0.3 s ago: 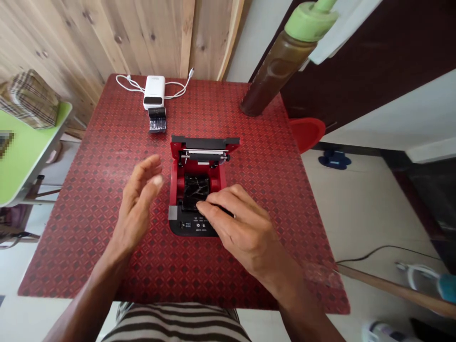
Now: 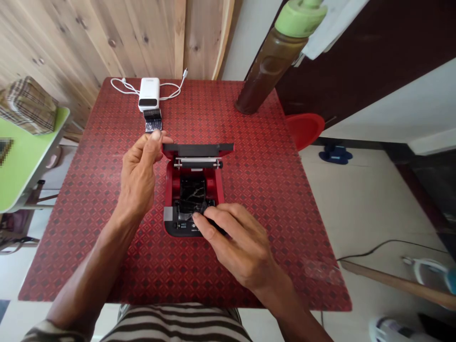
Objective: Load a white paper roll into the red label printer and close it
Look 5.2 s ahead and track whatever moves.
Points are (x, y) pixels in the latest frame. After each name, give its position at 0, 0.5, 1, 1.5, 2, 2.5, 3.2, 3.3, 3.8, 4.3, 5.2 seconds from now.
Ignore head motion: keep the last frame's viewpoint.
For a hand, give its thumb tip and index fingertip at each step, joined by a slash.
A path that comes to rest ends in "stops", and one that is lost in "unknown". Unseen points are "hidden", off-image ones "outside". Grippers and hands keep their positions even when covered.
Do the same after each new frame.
black paper roll with white end: (192, 193) hidden hidden hidden hidden hidden (193, 188) (193, 188) (189, 189) (189, 181) (228, 175)
left hand: (158, 129)/(170, 146) (176, 193)/(163, 168) (178, 195)/(172, 173) (169, 203)/(168, 183) (171, 208)/(168, 186) (168, 208)/(168, 189) (171, 206)/(169, 188) (171, 207)/(169, 188) (169, 209)/(168, 188) (170, 209)/(168, 190) (166, 209)/(166, 188)
right hand: (205, 220)/(194, 217) (207, 220)/(195, 218) (198, 215)/(196, 196) (211, 223)/(224, 192) (210, 230)/(235, 196) (210, 231)/(235, 197) (209, 230)/(236, 198) (211, 230)/(235, 197) (192, 186)/(187, 191) (192, 184)/(187, 183) (224, 176)/(228, 172)

